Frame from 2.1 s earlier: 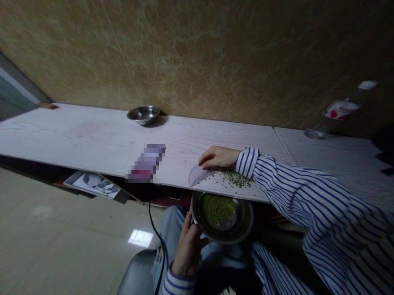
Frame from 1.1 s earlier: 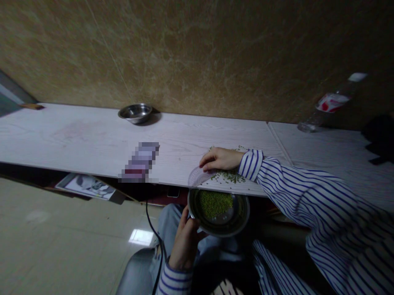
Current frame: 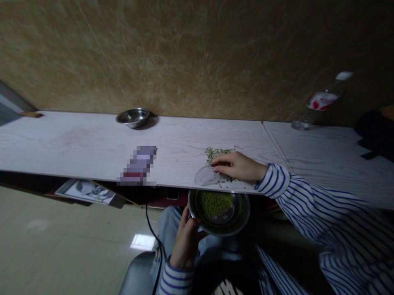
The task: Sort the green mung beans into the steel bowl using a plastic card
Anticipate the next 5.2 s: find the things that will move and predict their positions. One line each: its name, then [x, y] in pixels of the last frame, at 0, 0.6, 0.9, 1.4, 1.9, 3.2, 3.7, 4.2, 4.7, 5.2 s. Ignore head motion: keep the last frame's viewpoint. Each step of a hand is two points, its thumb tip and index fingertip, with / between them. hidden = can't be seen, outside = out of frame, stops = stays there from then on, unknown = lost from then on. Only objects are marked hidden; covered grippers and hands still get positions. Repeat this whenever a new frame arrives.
clear semicircular plastic card: [207, 175] [232, 173] [232, 173] [229, 174] [228, 177] [234, 176] [233, 178] [232, 175] [232, 173] [234, 168]
left hand: [198, 215]/[194, 199] [201, 219]/[196, 202] [202, 219]/[196, 201] [203, 218]/[197, 201] [203, 218]/[197, 201] stops
right hand: [214, 170]/[208, 169] [244, 171]/[237, 168] [245, 171]/[237, 169] [241, 173]/[234, 171] [241, 175]/[233, 173] [247, 175]/[240, 173] [245, 176]/[238, 174] [246, 175]/[239, 173] [245, 172]/[238, 170] [246, 165]/[239, 163]

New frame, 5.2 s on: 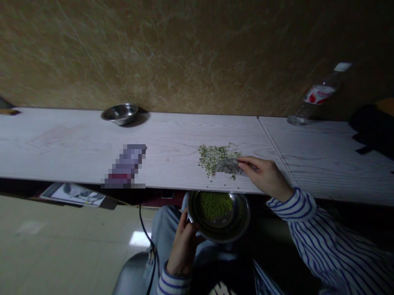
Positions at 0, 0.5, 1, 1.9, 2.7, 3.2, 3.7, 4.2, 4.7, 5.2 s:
clear semicircular plastic card: [228, 166] [225, 168] [219, 168] [213, 176] [232, 168] [232, 172] [233, 170] [235, 170] [230, 171] [227, 170]
right hand: [240, 163]/[233, 161] [236, 167]/[230, 164] [230, 168]/[224, 165] [224, 172]/[217, 171] [244, 166]/[237, 164] [245, 170]/[238, 168] [246, 169]/[239, 167] [248, 168]/[240, 166] [243, 169]/[236, 167] [240, 168]/[232, 166]

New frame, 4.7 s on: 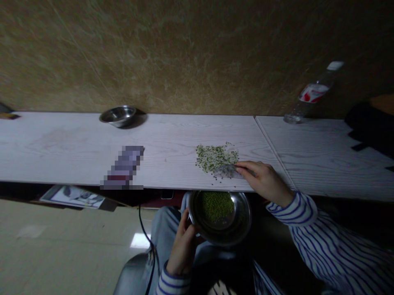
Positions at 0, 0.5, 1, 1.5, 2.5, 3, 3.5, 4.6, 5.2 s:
steel bowl with green mung beans: [220, 217] [220, 217] [219, 217] [219, 217] [224, 217] [224, 218] [221, 217] [232, 218] [231, 218]
clear semicircular plastic card: [227, 170] [223, 169] [222, 170] [224, 173] [233, 175] [226, 178] [219, 183] [247, 172] [243, 174]
left hand: [199, 222]/[194, 203] [199, 221]/[194, 204] [198, 221]/[194, 202] [199, 224]/[193, 203] [203, 223]/[198, 203] [204, 222]/[197, 202] [201, 222]/[194, 202] [213, 221]/[205, 205] [212, 220]/[202, 202]
right hand: [239, 168]/[232, 166] [236, 167]/[229, 165] [233, 166]/[226, 164] [236, 170]/[229, 168] [247, 174]/[240, 172] [239, 176]/[232, 173] [231, 179]/[224, 178] [257, 170]/[251, 167] [253, 171]/[247, 169]

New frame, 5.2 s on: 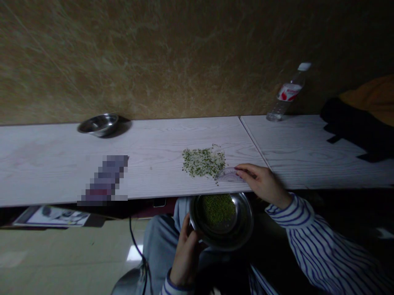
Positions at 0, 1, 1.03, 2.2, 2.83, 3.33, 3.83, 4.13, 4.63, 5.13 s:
steel bowl with green mung beans: [221, 220] [227, 219] [228, 218] [231, 219] [229, 219] [228, 219] [228, 217] [228, 216] [222, 217] [222, 216]
clear semicircular plastic card: [229, 175] [254, 162] [255, 160] [236, 155] [238, 161] [238, 164] [239, 168] [237, 180] [236, 172] [215, 162]
left hand: [201, 225]/[192, 207] [207, 223]/[200, 207] stops
right hand: [238, 171]/[232, 170] [262, 162]/[260, 160] [261, 160]/[260, 158] [242, 153]/[239, 151] [243, 157]/[239, 156] [243, 160]/[239, 159] [247, 165]/[242, 164] [248, 176]/[240, 175] [242, 172]/[237, 168] [222, 158]/[217, 157]

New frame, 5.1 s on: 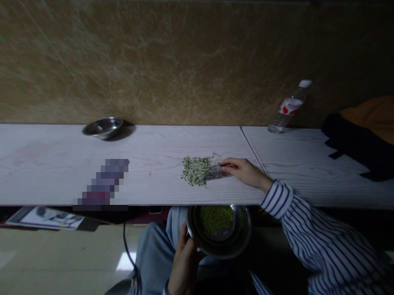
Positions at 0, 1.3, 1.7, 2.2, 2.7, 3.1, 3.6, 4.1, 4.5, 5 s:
clear semicircular plastic card: [215, 172] [223, 171] [222, 175] [230, 174] [229, 181] [231, 176] [232, 181] [231, 183] [229, 185] [230, 181]
left hand: [199, 232]/[192, 215] [200, 236]/[195, 219] [200, 237]/[194, 220] [200, 240]/[195, 222] [199, 238]/[193, 220] [200, 240]/[194, 220] stops
right hand: [222, 169]/[217, 167] [228, 168]/[223, 166] [228, 172]/[222, 170] [236, 172]/[232, 169] [238, 177]/[233, 175] [239, 174]/[236, 171] [241, 178]/[238, 176] [240, 181]/[236, 179] [238, 182]/[233, 180] [239, 179]/[235, 176]

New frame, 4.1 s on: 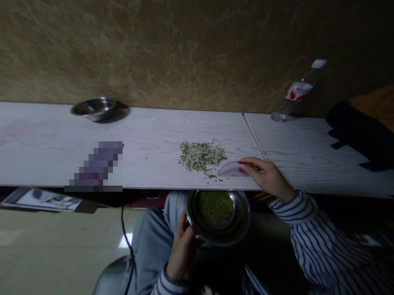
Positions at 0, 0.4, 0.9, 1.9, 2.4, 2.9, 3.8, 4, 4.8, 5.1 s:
clear semicircular plastic card: [230, 169] [228, 171] [229, 166] [222, 168] [223, 169] [222, 171] [219, 168] [220, 168] [216, 171] [215, 172]
right hand: [240, 166]/[235, 164] [238, 167]/[233, 165] [239, 164]/[235, 162] [233, 165]/[227, 163] [233, 166]/[227, 164] [232, 167]/[227, 164] [230, 166]/[224, 163] [230, 165]/[225, 163] [227, 168]/[220, 165] [226, 168]/[221, 166]

